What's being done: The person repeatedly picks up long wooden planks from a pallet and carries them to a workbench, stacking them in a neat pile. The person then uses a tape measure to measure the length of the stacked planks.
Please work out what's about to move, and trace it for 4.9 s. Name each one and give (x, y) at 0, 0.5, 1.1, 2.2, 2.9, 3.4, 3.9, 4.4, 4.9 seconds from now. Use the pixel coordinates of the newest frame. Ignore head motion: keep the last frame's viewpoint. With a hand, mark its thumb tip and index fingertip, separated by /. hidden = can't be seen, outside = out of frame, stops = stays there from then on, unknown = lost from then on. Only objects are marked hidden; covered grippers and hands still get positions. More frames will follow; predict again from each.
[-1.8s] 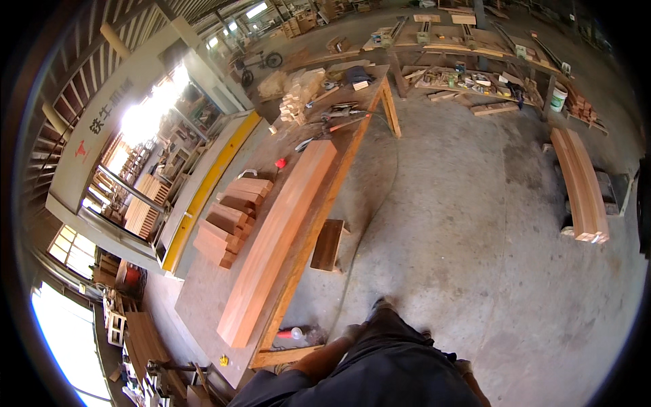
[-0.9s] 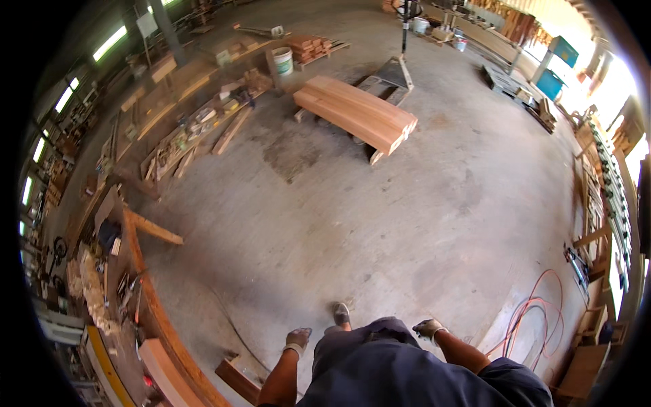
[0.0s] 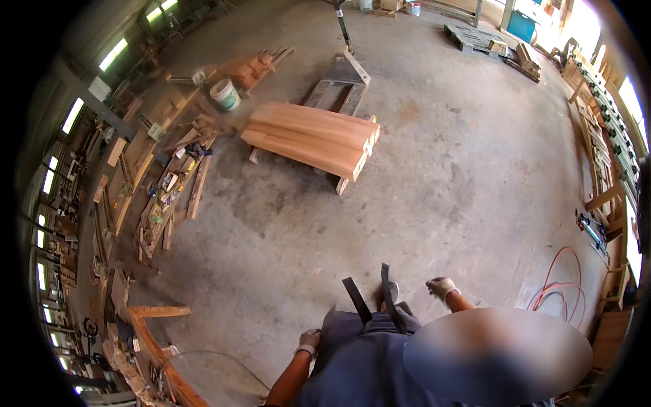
long wooden plank: (312, 126) (312, 126) (312, 126) (312, 126) (312, 126) (313, 142) (311, 143) (302, 137) (291, 142)
left hand: (321, 333)/(320, 331) (312, 283)/(315, 282) (308, 230)/(309, 234) (326, 225)/(328, 230) (368, 213)/(347, 220) (365, 214)/(345, 219) (366, 213)/(346, 217) (356, 207)/(347, 218) (320, 182)/(319, 185)
right hand: (427, 283)/(428, 286) (420, 280)/(424, 287) (408, 242)/(410, 247) (395, 170)/(399, 174) (374, 161)/(374, 162) (357, 164)/(357, 166) (344, 166)/(350, 148) (346, 180)/(348, 179) (325, 201)/(321, 202)

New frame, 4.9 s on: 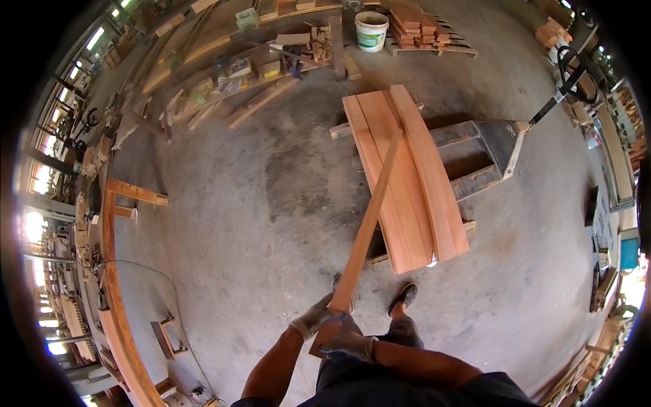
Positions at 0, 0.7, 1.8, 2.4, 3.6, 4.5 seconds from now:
long wooden plank: (364, 234) (337, 320) (215, 378) (189, 395) (146, 385) (139, 370)
left hand: (342, 313)/(343, 296) (315, 392)/(290, 362) outside outside outside/(154, 404) (150, 395)/(142, 388)
right hand: (325, 338)/(325, 324) (367, 265)/(357, 272) (214, 380)/(216, 374) (177, 384)/(184, 380) (139, 368)/(144, 368) (137, 356)/(143, 356)

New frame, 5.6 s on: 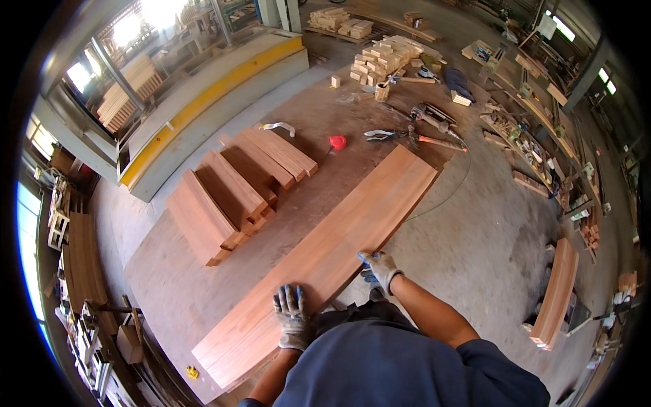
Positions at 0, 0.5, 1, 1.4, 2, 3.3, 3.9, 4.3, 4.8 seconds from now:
long wooden plank: (331, 270) (320, 253) (308, 243) (305, 246) (310, 247) stops
stack of long wooden planks: (308, 249) (298, 236) (286, 226) (284, 227) (292, 230) stops
left hand: (319, 313)/(302, 287) (313, 304)/(297, 278) (293, 291)/(279, 261) (276, 278)/(252, 258) (252, 267)/(237, 267) (299, 290)/(264, 276) (309, 271)/(299, 244) (313, 268)/(306, 243) (335, 304)/(325, 278)
right hand: (361, 253)/(365, 255) (356, 231)/(365, 236) (338, 219)/(346, 227) (338, 223)/(347, 230) (395, 297)/(399, 306) (425, 336)/(423, 339) (409, 355)/(409, 358) (394, 377)/(398, 377) (406, 385)/(404, 386)

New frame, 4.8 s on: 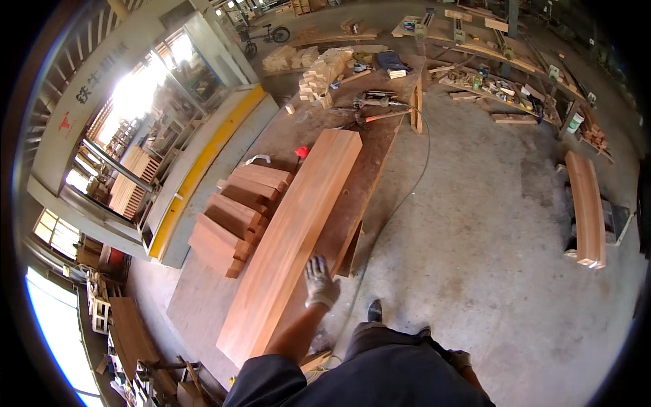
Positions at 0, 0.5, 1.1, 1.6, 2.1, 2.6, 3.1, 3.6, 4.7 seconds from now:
red tape measure: (302, 153) (302, 153) (302, 153) (302, 153) (304, 156) (306, 145) (385, 178) (462, 341) hidden
left hand: (338, 278)/(320, 256) (362, 313)/(353, 300) (323, 224)/(309, 208) (320, 215)/(301, 206) (313, 208)/(291, 202) (313, 209)/(292, 203) (304, 208)/(287, 201) (300, 215)/(285, 208) (441, 285)/(436, 287)
right hand: (448, 350)/(448, 351) (464, 348)/(463, 350) (445, 289)/(446, 289) (339, 169)/(340, 161) (308, 162)/(302, 151) (301, 146)/(304, 146) (387, 164)/(376, 176) (460, 329)/(458, 338) (470, 377)/(467, 378)

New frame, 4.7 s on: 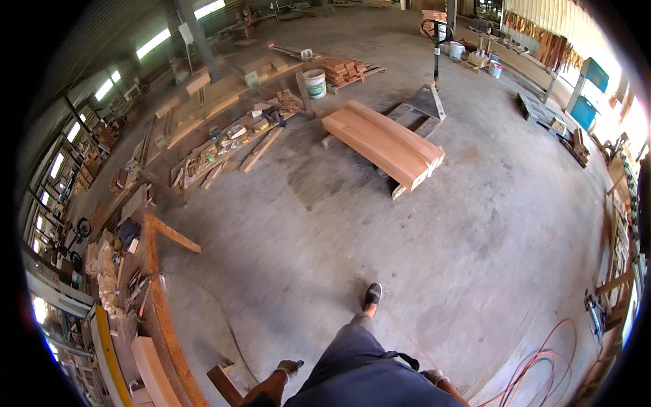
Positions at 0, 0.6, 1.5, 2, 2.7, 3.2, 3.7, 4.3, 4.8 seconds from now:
red tape measure: hidden hidden (527, 215) (529, 168) (526, 125) (515, 108) (504, 95) (456, 56) (446, 51)
left hand: (299, 363)/(300, 364) (401, 221)/(398, 226) (445, 223)/(437, 230) (477, 138)/(473, 142) (483, 151)/(479, 158) (468, 107)/(466, 110) (469, 77)/(468, 80) (458, 57)/(458, 59) (440, 48)/(440, 49)
right hand: (416, 378)/(418, 378) (462, 306)/(457, 311) (522, 211)/(522, 214) (527, 204)/(525, 208) (523, 124)/(524, 126) (518, 126)/(519, 129) (499, 95)/(501, 97) (461, 58)/(456, 58) (447, 51)/(443, 53)

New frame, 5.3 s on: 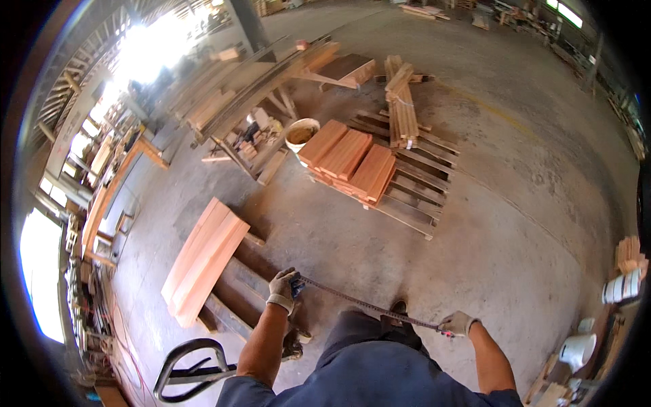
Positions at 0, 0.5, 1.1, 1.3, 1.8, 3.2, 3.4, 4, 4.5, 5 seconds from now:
red tape measure: (447, 332) (438, 267) (408, 213) (395, 195) (383, 184) (390, 195) (390, 194) (378, 185) (381, 215) (329, 313)
left hand: (295, 269)/(295, 264) (328, 309)/(328, 309) (306, 288)/(308, 291) (326, 315)/(325, 320) (337, 293)/(338, 303) (344, 289)/(345, 300) (346, 288)/(347, 299) (381, 296)/(384, 304) (435, 317)/(437, 319) (412, 345)/(419, 344)
right hand: (440, 327)/(439, 328) (431, 260)/(430, 264) (400, 206)/(401, 210) (386, 189)/(386, 191) (377, 179)/(378, 182) (385, 194)/(387, 196) (385, 193)/(388, 195) (371, 186)/(374, 188) (381, 219)/(383, 217) (325, 320)/(332, 315)

